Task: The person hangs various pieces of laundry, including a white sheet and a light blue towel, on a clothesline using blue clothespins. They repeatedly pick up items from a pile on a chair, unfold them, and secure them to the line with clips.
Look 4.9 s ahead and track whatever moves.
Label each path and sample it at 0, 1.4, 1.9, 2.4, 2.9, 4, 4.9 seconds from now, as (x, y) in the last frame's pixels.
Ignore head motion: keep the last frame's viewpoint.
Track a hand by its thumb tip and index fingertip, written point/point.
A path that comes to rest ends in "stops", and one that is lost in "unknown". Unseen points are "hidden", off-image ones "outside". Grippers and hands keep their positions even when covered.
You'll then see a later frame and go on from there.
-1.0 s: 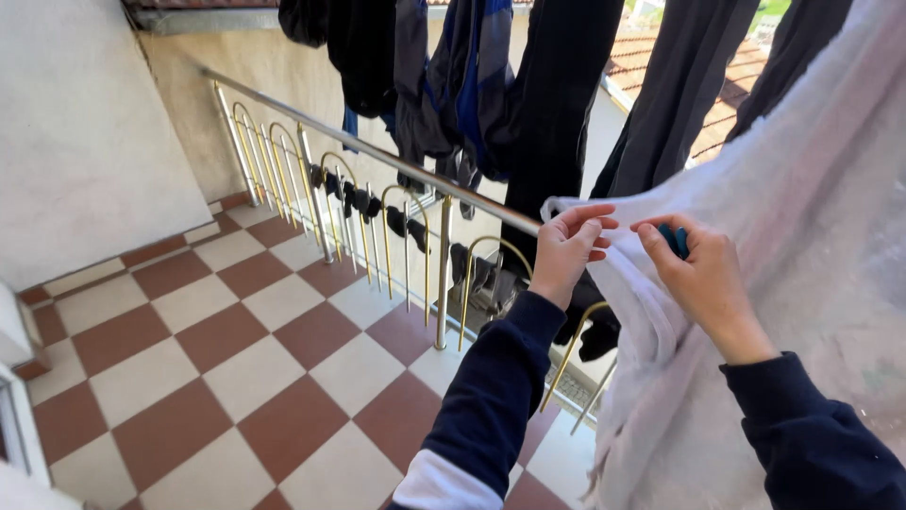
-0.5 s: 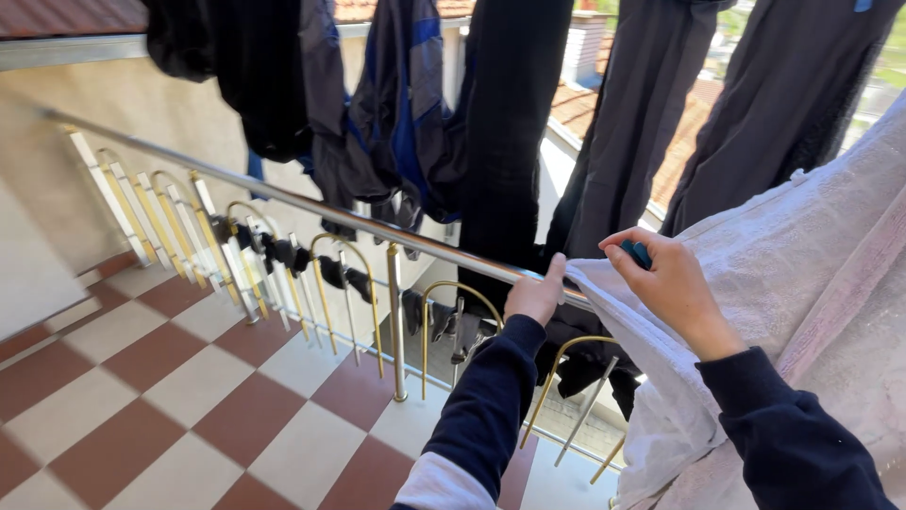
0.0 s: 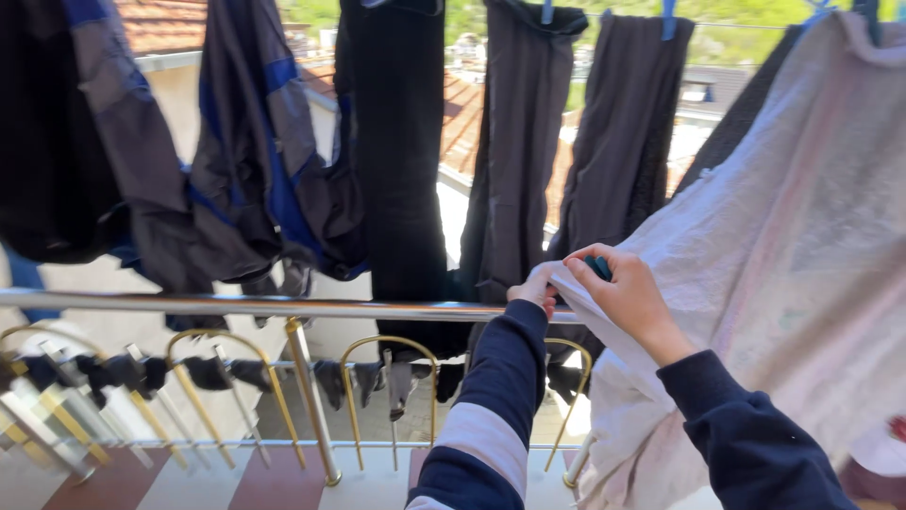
white cloth: (687, 283) (609, 245) (642, 215) (614, 189) (610, 223) (616, 255) (615, 259)
dark teal clothespin: (600, 266) (607, 24) outside outside outside outside (608, 20)
left hand: (555, 269)/(532, 289) (550, 34)/(548, 54) outside outside outside (589, 36)/(585, 30) (584, 35)/(577, 53)
right hand: (572, 263)/(568, 260) (564, 34)/(572, 54) outside outside outside outside outside

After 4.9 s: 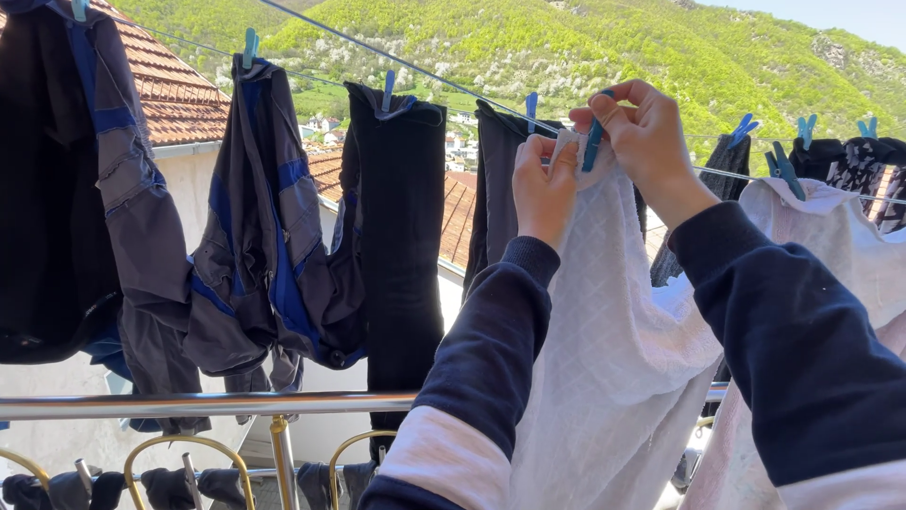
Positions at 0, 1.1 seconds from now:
white cloth: (616, 347) (594, 325)
dark teal clothespin: (595, 135) (607, 99)
left hand: (571, 144)/(564, 158) (743, 395)/(762, 378)
right hand: (594, 97)/(600, 101) (754, 409)/(723, 405)

